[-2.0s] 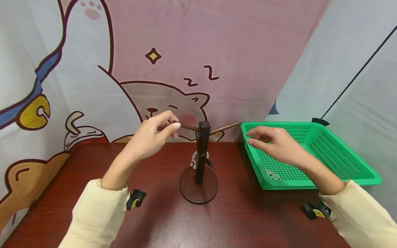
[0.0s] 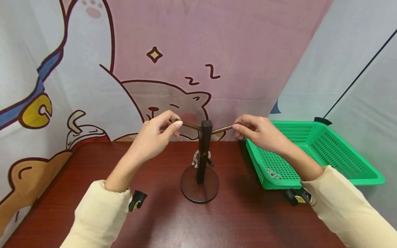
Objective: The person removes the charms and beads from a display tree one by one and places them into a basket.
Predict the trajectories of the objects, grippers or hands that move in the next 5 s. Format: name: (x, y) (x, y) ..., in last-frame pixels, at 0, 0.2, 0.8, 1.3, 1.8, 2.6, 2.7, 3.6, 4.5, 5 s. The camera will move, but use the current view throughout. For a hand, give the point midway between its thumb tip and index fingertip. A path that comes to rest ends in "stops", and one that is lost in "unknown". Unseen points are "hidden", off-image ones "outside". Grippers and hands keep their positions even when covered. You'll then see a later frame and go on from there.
clear beaded charm bracelet: (197, 158) (197, 158) (197, 158) (197, 158) (197, 158) (197, 158) (197, 158) (211, 163) stops
left hand: (186, 124) (184, 126) (197, 154) (198, 162) (195, 161) (190, 158) (190, 157) stops
right hand: (238, 130) (238, 131) (239, 138) (238, 143) (238, 147) (232, 161) (231, 164) (217, 169) stops

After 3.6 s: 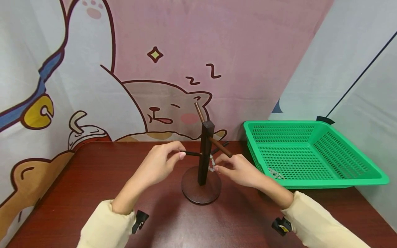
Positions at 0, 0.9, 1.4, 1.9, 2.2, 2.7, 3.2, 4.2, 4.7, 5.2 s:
clear beaded charm bracelet: (212, 163) (213, 165) (214, 164) (215, 160) (217, 157) (220, 158) (224, 151) (233, 148) (245, 153) (258, 154)
right hand: (219, 169) (217, 168) (219, 167) (225, 161) (229, 160) (234, 157) (238, 155) (247, 151) (255, 150) (270, 151)

